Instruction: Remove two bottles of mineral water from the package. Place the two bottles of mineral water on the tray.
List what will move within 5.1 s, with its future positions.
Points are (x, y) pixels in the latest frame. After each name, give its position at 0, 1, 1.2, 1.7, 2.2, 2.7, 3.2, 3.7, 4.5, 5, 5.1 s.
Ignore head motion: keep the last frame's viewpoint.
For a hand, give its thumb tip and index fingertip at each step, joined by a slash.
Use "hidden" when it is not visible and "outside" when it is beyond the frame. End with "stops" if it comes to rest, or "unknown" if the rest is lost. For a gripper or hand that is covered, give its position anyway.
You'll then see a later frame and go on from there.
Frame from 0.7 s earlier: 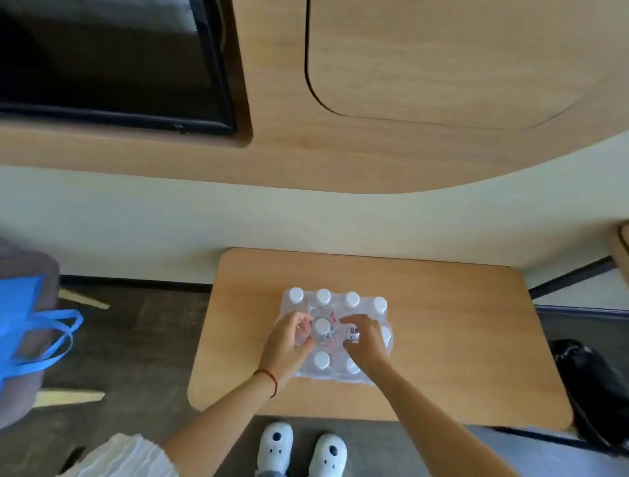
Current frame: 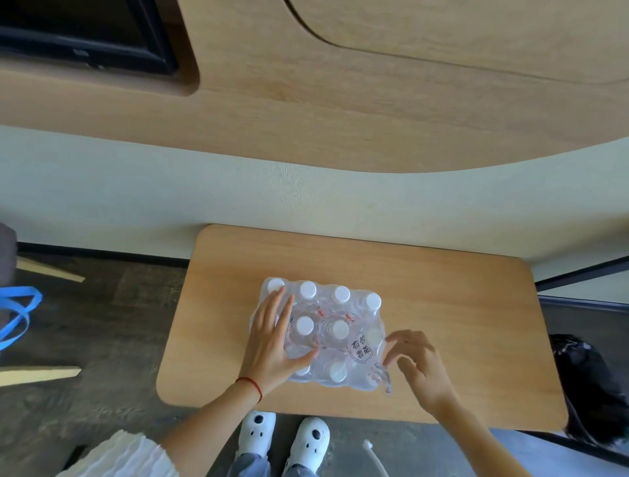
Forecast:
clear water bottle with white cap: (339, 332) (344, 335) (352, 333) (283, 325) (236, 319) (228, 303) outside hidden hidden hidden hidden
clear water bottle with white cap: (305, 329) (305, 329) (305, 329) (304, 330) (304, 331) (336, 335) hidden hidden hidden hidden hidden
left hand: (319, 347)/(292, 293) (318, 348)/(290, 295) (325, 365)/(292, 289) (316, 346)/(306, 286) (267, 331)/(258, 281) (272, 309)/(269, 261) outside unknown
right hand: (397, 355)/(385, 366) (331, 336)/(344, 319) (336, 331)/(360, 316) (315, 273)/(315, 267) (294, 337)/(297, 315) (344, 308)/(358, 288) unknown

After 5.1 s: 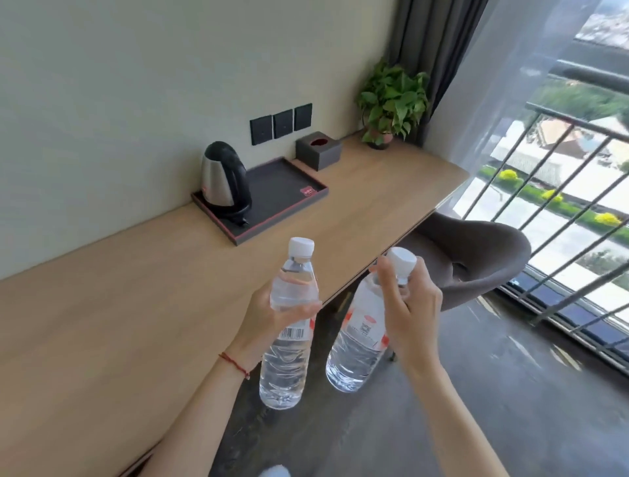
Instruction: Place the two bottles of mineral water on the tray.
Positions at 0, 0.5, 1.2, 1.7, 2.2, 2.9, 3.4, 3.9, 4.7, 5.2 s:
clear water bottle with white cap: (290, 325) (318, 223) (314, 196) (312, 187) (309, 189) (311, 182) (311, 184) (292, 155) (264, 142) (263, 143)
clear water bottle with white cap: (368, 322) (371, 205) (342, 172) (340, 170) (319, 146) (281, 138) stops
left hand: (317, 309)/(310, 293) (337, 211)/(323, 207) (329, 191)/(308, 189) (321, 174)/(298, 170) (307, 177)/(306, 181) (308, 174)/(308, 170) (316, 177)/(301, 178) (294, 143)/(284, 142) (261, 131)/(254, 123) (260, 131)/(253, 120)
right hand: (386, 256)/(383, 268) (371, 171)/(373, 188) (335, 170)/(335, 167) (330, 169)/(336, 165) (310, 138)/(319, 132) (276, 123)/(271, 124) (273, 123)/(269, 121) stops

